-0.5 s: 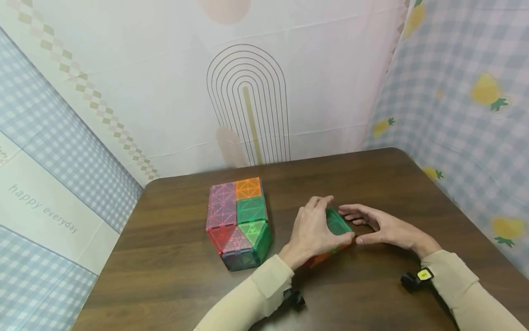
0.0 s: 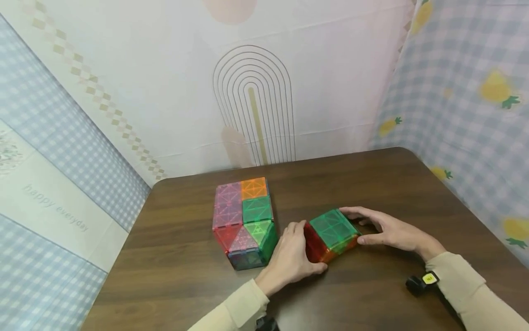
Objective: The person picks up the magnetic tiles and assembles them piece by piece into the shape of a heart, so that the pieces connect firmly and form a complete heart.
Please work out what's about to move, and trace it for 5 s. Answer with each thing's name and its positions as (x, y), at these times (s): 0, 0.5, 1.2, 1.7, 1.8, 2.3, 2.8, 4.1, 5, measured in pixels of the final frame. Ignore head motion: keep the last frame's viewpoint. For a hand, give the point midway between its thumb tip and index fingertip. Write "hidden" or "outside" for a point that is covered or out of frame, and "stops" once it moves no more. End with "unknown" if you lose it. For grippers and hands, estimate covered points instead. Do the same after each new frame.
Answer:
large multicolored magnetic tile block: (245, 222) (245, 222) (245, 222) (245, 222) (245, 222) (245, 222) (244, 222) (263, 227) (270, 221)
small trapezoid magnetic tile block: (331, 236) (330, 236) (330, 230) (334, 229) (334, 229) (328, 217) (325, 212) (305, 206) (298, 190)
green square magnetic tile: (332, 227) (332, 227) (339, 228) (350, 237) (349, 237) (344, 222) (341, 217) (317, 200) hidden
left hand: (318, 241) (318, 241) (322, 234) (326, 232) (326, 229) (225, 175) (218, 201) (237, 205) (242, 218)
right hand: (350, 222) (350, 222) (350, 219) (348, 218) (346, 219) (349, 208) (343, 214) (325, 213) (308, 226)

